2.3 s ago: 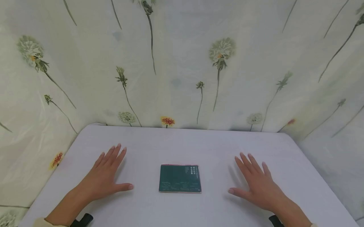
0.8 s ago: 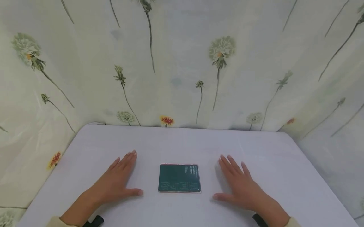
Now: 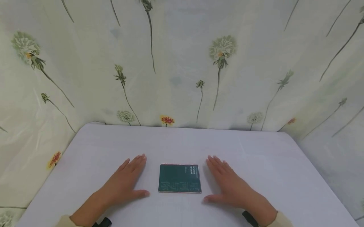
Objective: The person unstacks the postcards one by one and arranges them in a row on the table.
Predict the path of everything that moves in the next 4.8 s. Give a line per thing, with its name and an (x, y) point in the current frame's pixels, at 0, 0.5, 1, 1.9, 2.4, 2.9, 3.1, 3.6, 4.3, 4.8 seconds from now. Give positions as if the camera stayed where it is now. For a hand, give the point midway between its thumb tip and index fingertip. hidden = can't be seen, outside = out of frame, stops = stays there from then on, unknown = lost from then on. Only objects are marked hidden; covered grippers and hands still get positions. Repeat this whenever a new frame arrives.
dark green postcard: (180, 178) (180, 178) (180, 178) (180, 178) (179, 178) (179, 178) (179, 177) (179, 174) (180, 169) (180, 164)
left hand: (156, 173) (165, 176) (172, 175) (172, 176) (172, 175) (172, 174) (172, 173) (172, 171) (173, 166) (173, 162)
right hand: (211, 176) (205, 177) (201, 178) stops

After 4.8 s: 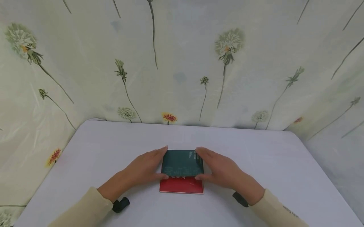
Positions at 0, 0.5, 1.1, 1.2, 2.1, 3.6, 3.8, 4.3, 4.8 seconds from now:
dark green postcard: (183, 163) (183, 159) (183, 153) (183, 152) (184, 144) (182, 139) stops
left hand: (175, 161) (175, 158) (175, 152) (175, 151) (177, 144) (176, 138) stops
right hand: (203, 162) (203, 159) (203, 153) (203, 152) (203, 145) (199, 139) stops

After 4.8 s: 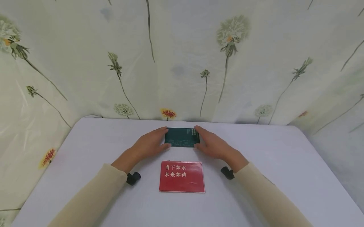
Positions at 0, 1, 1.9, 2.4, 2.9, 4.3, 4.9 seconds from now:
red postcard with white Chinese text: (182, 177) (182, 177) (182, 177) (182, 177) (182, 177) (182, 173) (179, 168)
left hand: (176, 138) (181, 153) (179, 173) (175, 176) (175, 176) (175, 173) (172, 167)
right hand: (201, 136) (199, 156) (200, 173) (202, 175) (202, 176) (204, 172) (201, 167)

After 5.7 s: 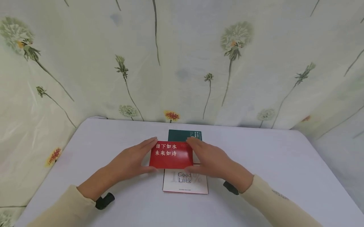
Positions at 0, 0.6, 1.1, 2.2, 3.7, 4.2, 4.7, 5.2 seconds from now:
red postcard with white Chinese text: (171, 155) (164, 148) (159, 142) (149, 135) stops
left hand: (164, 155) (157, 148) (154, 143) (148, 134) (147, 134) (148, 134) (156, 134) (168, 143)
right hand: (193, 155) (185, 148) (180, 143) (169, 136) (167, 136) (168, 135) (170, 135) (176, 142)

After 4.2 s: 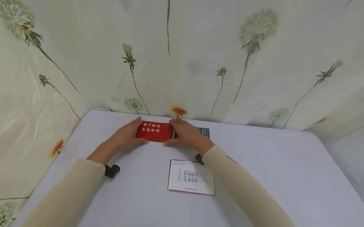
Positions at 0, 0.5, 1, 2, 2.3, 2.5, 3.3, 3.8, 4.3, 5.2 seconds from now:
left hand: (153, 130) (162, 131) (175, 140) (187, 171) (185, 174) stops
right hand: (175, 132) (177, 131) (183, 139) (198, 171) (205, 176) (208, 177) (210, 178) (210, 179) (210, 180) (213, 178)

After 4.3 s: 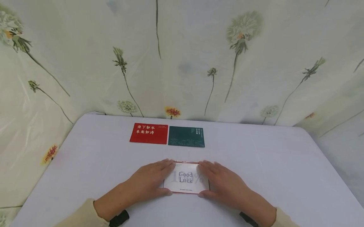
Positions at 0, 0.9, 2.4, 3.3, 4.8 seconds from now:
white Good Luck postcard: (186, 178) (187, 178) (193, 171) (209, 163) (226, 144)
left hand: (180, 177) (180, 177) (186, 171) (201, 162) (219, 144)
right hand: (205, 178) (208, 176) (214, 171) (226, 163) (242, 145)

